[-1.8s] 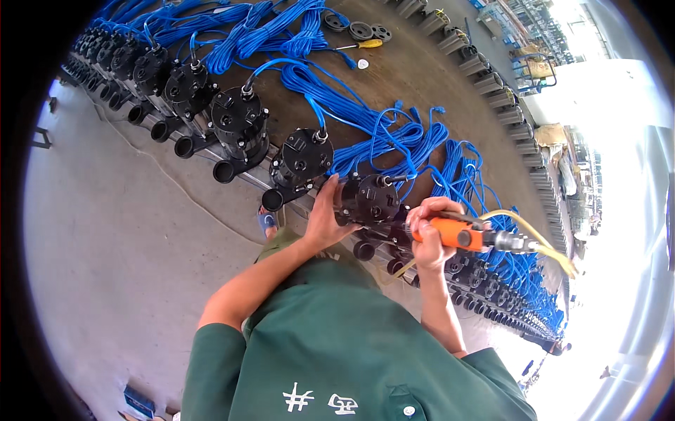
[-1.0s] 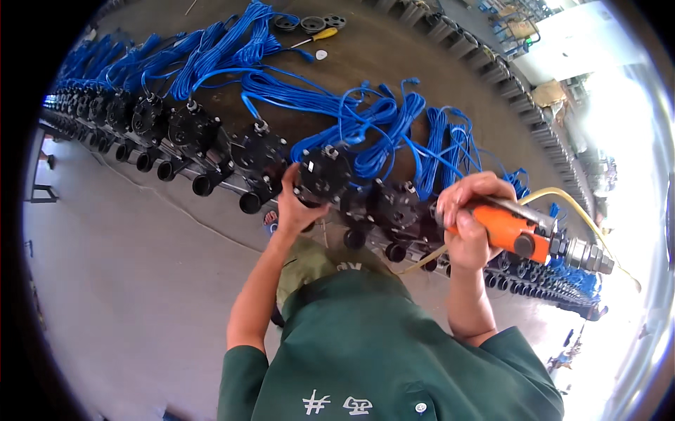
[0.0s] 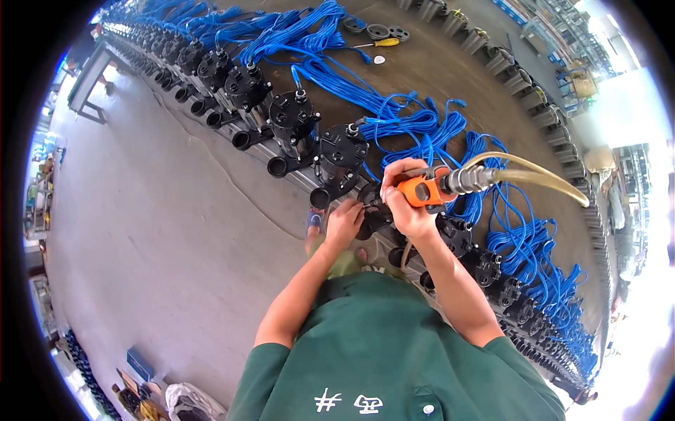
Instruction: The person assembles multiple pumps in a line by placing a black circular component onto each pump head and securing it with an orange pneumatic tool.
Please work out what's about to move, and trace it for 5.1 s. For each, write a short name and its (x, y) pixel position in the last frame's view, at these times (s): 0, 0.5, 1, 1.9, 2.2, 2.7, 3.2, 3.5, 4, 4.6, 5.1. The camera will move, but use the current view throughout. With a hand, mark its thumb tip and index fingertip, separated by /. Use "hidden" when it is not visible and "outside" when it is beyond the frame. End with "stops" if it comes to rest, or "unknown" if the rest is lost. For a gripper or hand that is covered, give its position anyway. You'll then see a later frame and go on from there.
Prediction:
orange pneumatic tool with air hose: (424, 191) (479, 229) (480, 246) (449, 201) (451, 200) (490, 189) (446, 174) (439, 181) (444, 162) (448, 150) (448, 158)
left hand: (362, 211)/(362, 205) (383, 143)/(382, 135) (392, 194)/(394, 196) (383, 199)/(383, 200) (382, 190)/(387, 193) (370, 191)/(369, 186) (372, 189)/(371, 186) (376, 187)/(375, 184) (388, 144)/(390, 143) (375, 181)/(385, 181) (367, 177)/(383, 182)
right hand: (386, 187)/(391, 169) (442, 205)/(452, 188) (445, 212)/(463, 208) (439, 182)/(452, 173) (441, 180)/(450, 173) (460, 174)/(480, 165) (419, 157)/(432, 147) (413, 162)/(423, 152) (413, 148)/(423, 135) (418, 142)/(430, 126) (419, 153)/(424, 135)

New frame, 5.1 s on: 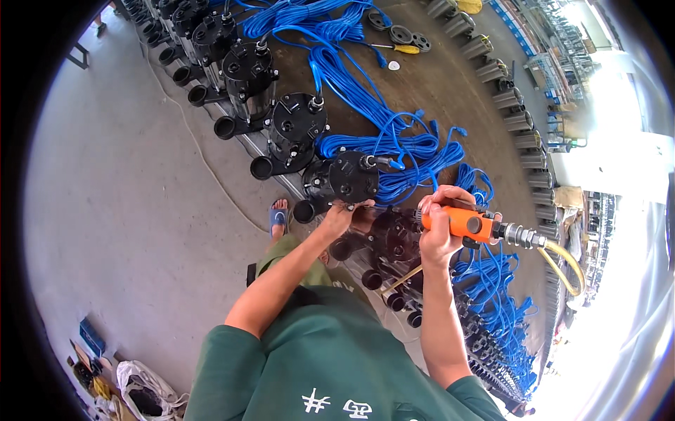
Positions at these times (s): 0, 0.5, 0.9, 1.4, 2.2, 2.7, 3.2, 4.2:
orange pneumatic tool with air hose: (464, 223) (462, 212) (496, 291) (487, 288) (452, 265) (454, 265) (454, 261) (504, 272)
left hand: (358, 197)/(373, 205) (348, 216)/(352, 213) (376, 245)/(383, 243) (372, 244)/(381, 242) (380, 247)/(353, 206) (373, 246)/(354, 206) (370, 246)/(355, 204) (373, 258)/(375, 206)
right hand: (435, 208)/(448, 192) (432, 198)/(441, 183) (475, 272)/(490, 245) (477, 277)/(484, 255) (425, 255)/(432, 243) (411, 253)/(423, 232) (422, 246)/(437, 228) (474, 244)/(491, 230)

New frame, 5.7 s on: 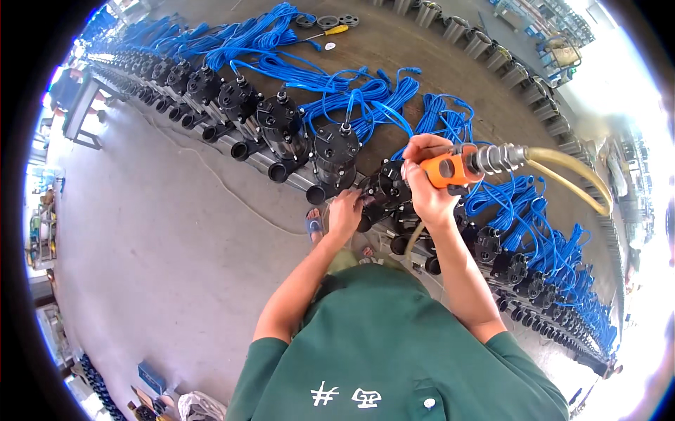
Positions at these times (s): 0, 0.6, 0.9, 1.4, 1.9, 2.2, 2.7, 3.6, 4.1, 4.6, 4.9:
orange pneumatic tool with air hose: (447, 168) (415, 182) (414, 178) (474, 223) (494, 201) (482, 183) (466, 184) (422, 159) (432, 156) (425, 152) (433, 143)
left hand: (361, 202)/(359, 193) (360, 207)/(362, 200) (359, 206)/(361, 199) (407, 119)/(410, 116) (387, 189)/(389, 193) (384, 194)/(386, 194) (374, 183)/(378, 185) (371, 184)/(369, 181) (373, 180)/(376, 176) (397, 124)/(393, 122) (384, 192)/(385, 191)
right hand: (410, 161)/(416, 141) (381, 179)/(382, 164) (379, 177)/(378, 155) (436, 197)/(447, 180) (447, 186)/(469, 182) (450, 170)/(465, 164) (438, 166)/(448, 161) (395, 147)/(403, 132) (400, 144)/(409, 132) (393, 142)/(398, 129) (401, 134)/(412, 115)

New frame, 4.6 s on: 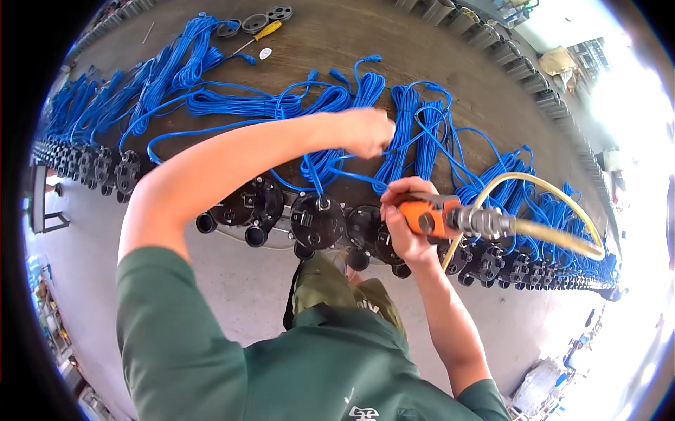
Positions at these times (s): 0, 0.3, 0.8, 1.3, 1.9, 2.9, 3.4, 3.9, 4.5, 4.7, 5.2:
orange pneumatic tool with air hose: (427, 217) (439, 215) (514, 278) (511, 274) (475, 272) (484, 204) (477, 231) (459, 273) (445, 253) (438, 217) (522, 284)
left hand: (376, 152)/(370, 150) (389, 275)/(391, 275) (392, 241)/(396, 236) (387, 243)/(393, 239) (390, 252)/(377, 248) (381, 239)/(353, 223) (388, 247)/(349, 213) (390, 250)/(362, 206) (391, 249)/(365, 204) (392, 251)/(369, 206) (391, 250)/(363, 210)
right hand: (386, 207)/(389, 190) (397, 208)/(408, 179) (472, 271)/(478, 241) (466, 268)/(471, 241) (428, 267)/(431, 249) (446, 209)/(452, 197) (444, 228)/(450, 216) (422, 272)/(425, 252) (397, 245)/(400, 215) (400, 209)/(404, 186) (482, 261)/(501, 225)

